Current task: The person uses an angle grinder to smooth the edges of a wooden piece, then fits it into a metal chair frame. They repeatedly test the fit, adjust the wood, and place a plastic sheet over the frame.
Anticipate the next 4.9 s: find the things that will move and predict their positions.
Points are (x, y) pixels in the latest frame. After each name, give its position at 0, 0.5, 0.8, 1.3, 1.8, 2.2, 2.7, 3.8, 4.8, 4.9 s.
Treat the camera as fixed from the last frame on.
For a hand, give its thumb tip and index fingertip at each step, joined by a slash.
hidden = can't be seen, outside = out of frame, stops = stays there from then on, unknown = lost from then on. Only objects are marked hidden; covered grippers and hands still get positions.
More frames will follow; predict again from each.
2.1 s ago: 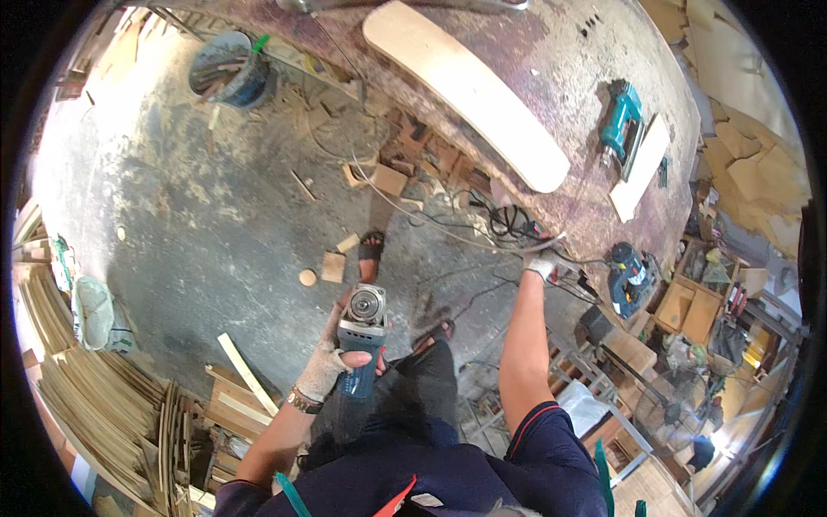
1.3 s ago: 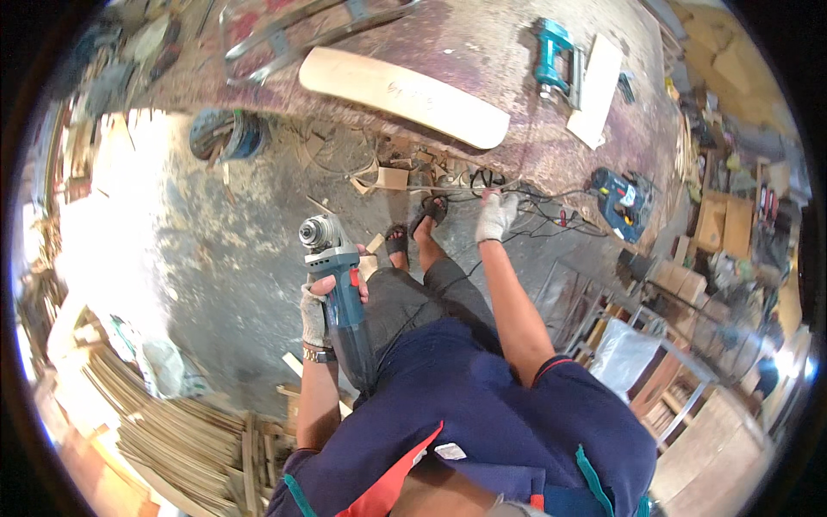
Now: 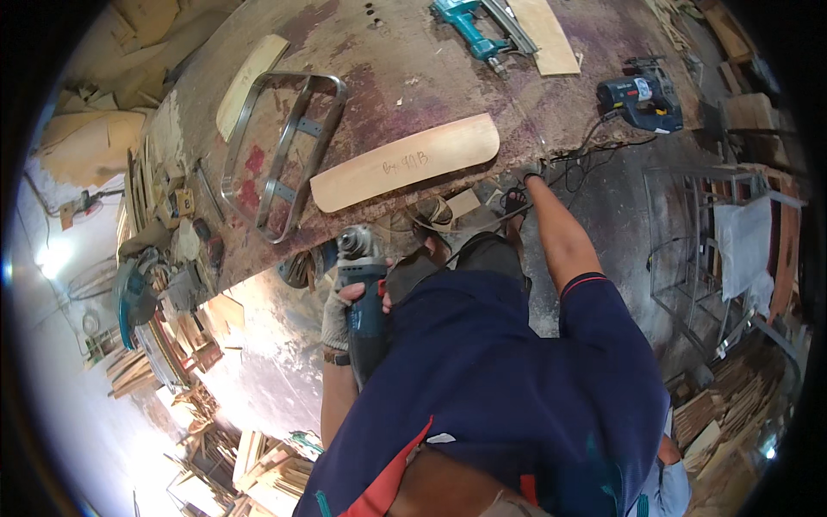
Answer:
blue angle grinder: (366, 300) (387, 302) (385, 302) (375, 300) (379, 302) (406, 308) (426, 306) (441, 302) stops
round sanding disc: hidden hidden hidden hidden hidden (509, 304) (522, 305) (468, 242) (499, 237) (502, 239)
left hand: (355, 285)/(386, 264) (375, 287)/(406, 265) (374, 288)/(404, 263) (365, 283)/(394, 259) (354, 273)/(402, 258) (418, 279)/(419, 231) (453, 260)/(444, 239) (462, 259)/(451, 236) (474, 264)/(460, 241) (471, 262)/(461, 238)
right hand: (507, 176)/(508, 181) (503, 175)/(506, 179) (493, 172)/(496, 175) (497, 169)/(501, 171) (514, 182)/(522, 180) (517, 291)/(496, 279) (538, 340)/(498, 273) (478, 268)/(450, 212) (502, 243)/(517, 226) (506, 240)/(516, 237)

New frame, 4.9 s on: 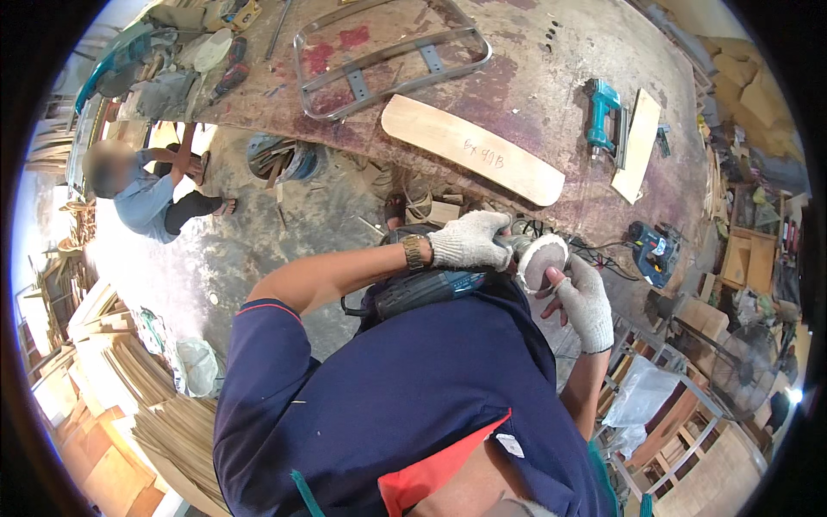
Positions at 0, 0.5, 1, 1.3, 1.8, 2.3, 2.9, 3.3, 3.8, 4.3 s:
blue angle grinder: (442, 280) (445, 274) (445, 275) (463, 268) (472, 255) (477, 249) (476, 253) (471, 260) (465, 264) (468, 269)
round sanding disc: (543, 264) (539, 257) (539, 253) (549, 247) (556, 232) (554, 228) (547, 235) (551, 242) stops
left hand: (502, 263)/(499, 240) (504, 259)/(495, 232) (506, 259)/(503, 235) (514, 256)/(507, 235) (519, 244)/(514, 224) (518, 239)/(513, 220) (518, 243)/(514, 224) (516, 250)/(511, 231) stops
right hand: (551, 267)/(547, 270) (547, 273)/(559, 252) (547, 261)/(565, 233) (553, 249)/(572, 239) (566, 239)/(571, 241) (562, 229)/(575, 213) (550, 253)/(565, 208) (545, 265)/(570, 216) (537, 269)/(553, 212) (529, 253)/(554, 223)

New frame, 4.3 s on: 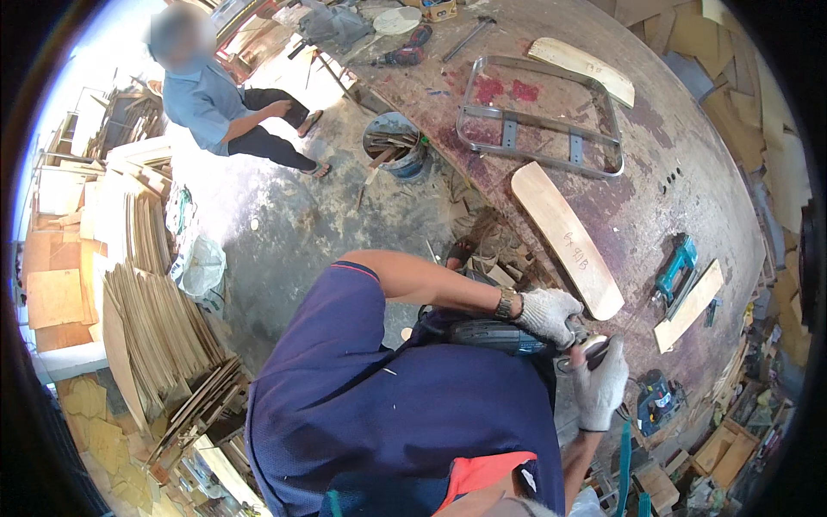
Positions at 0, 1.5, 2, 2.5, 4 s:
blue angle grinder: (514, 339) (496, 324) (489, 319) (490, 321) (597, 386)
round sanding disc: (589, 352) (577, 317) (572, 302) (568, 319) (650, 377)
left hand: (562, 346)/(565, 324) (552, 316)/(543, 304) (541, 305)/(540, 296) (547, 318)/(560, 308) (543, 393)/(601, 338)
right hand: (573, 351)/(603, 337) (564, 316)/(597, 297) (560, 306)/(588, 288) (549, 344)/(573, 302) (610, 412)/(602, 372)

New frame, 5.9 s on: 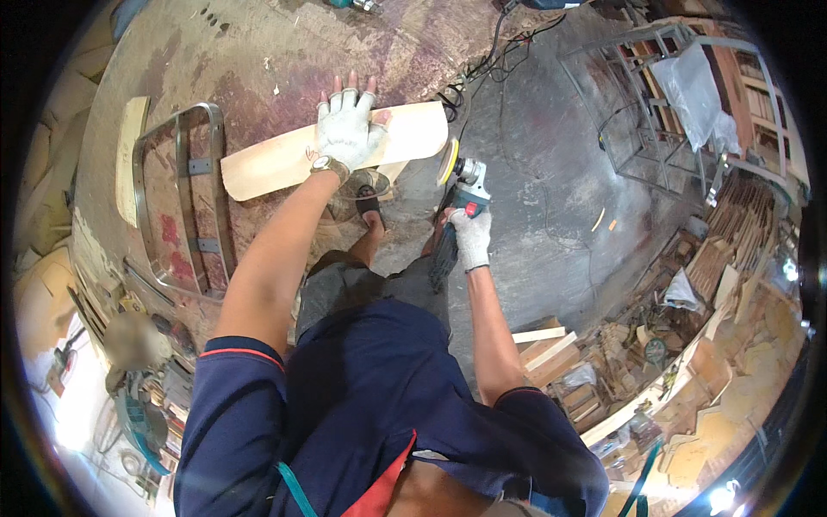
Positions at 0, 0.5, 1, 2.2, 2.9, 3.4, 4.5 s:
blue angle grinder: (459, 220) (488, 180) (492, 164) (493, 169) (480, 202) (491, 155) (537, 222)
round sanding disc: (447, 162) (451, 140) (449, 125) (450, 132) (447, 153) (448, 120) (521, 172)
right hand: (448, 208)/(457, 202) (475, 182)/(482, 170) (477, 165)/(482, 154) (480, 171)/(483, 160) (466, 198)/(476, 185) (479, 158)/(485, 147) (528, 220)/(532, 216)

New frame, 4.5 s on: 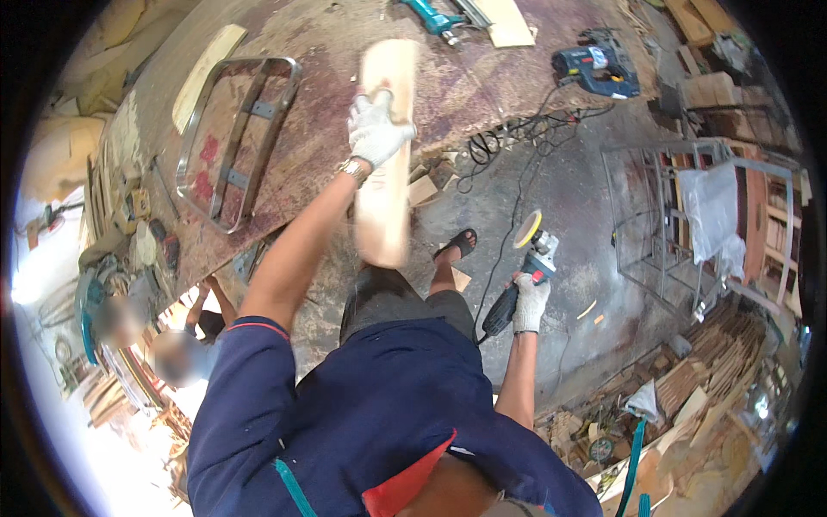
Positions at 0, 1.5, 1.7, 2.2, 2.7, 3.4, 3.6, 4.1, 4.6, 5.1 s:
blue angle grinder: (526, 278) (505, 219) (501, 225) (489, 239) (478, 250) (489, 228) (482, 247) (485, 243) (504, 231) (520, 182)
round sanding disc: (527, 229) (479, 173) (477, 178) (473, 189) (465, 199) (472, 181) (466, 198) (466, 196) (470, 196) (468, 176)
left hand: (410, 127)/(385, 84) (399, 126)/(397, 92) (399, 126)/(397, 92) (399, 124)/(398, 92) (400, 124)/(396, 90) (397, 125)/(396, 91) (395, 124)/(395, 91) (394, 125)/(392, 92) (403, 138)/(411, 103) (413, 131)/(411, 100)
right hand: (519, 273)/(524, 271) (496, 217)/(501, 206) (486, 225)/(495, 214) (477, 237)/(487, 229) (467, 247)/(479, 237) (476, 229)/(484, 219) (471, 243)/(481, 231) (472, 240)/(482, 228) (491, 235)/(499, 215) (515, 190)/(507, 162)

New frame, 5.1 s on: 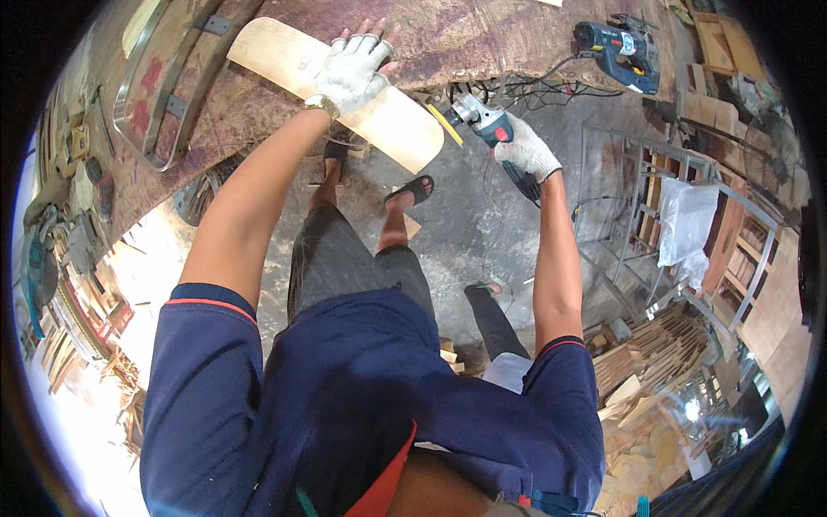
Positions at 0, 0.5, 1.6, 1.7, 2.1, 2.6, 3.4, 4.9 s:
blue angle grinder: (501, 142) (498, 166) (517, 159) (514, 144) (434, 32) (433, 7) outside outside
round sanding disc: (445, 124) (450, 132) (534, 82) (528, 68) outside outside outside outside
curved plywood piece with red writing: (339, 90) (340, 85) (311, 119) (302, 119) (213, 128) (193, 154) (193, 156) (189, 98)
left hand: (391, 64)/(397, 29) (398, 68)/(403, 33) (324, 143)/(334, 92) (316, 140)/(319, 86) (229, 159)/(178, 141) (209, 179)/(154, 186) (210, 188)/(163, 173) (174, 100)/(188, 90)
right hand: (495, 150)/(491, 118) (485, 185)/(527, 155) (540, 167)/(500, 144) (537, 144)/(497, 126) (463, 44)/(428, 58) (440, 40)/(462, 23) (208, 35)/(220, 25) outside

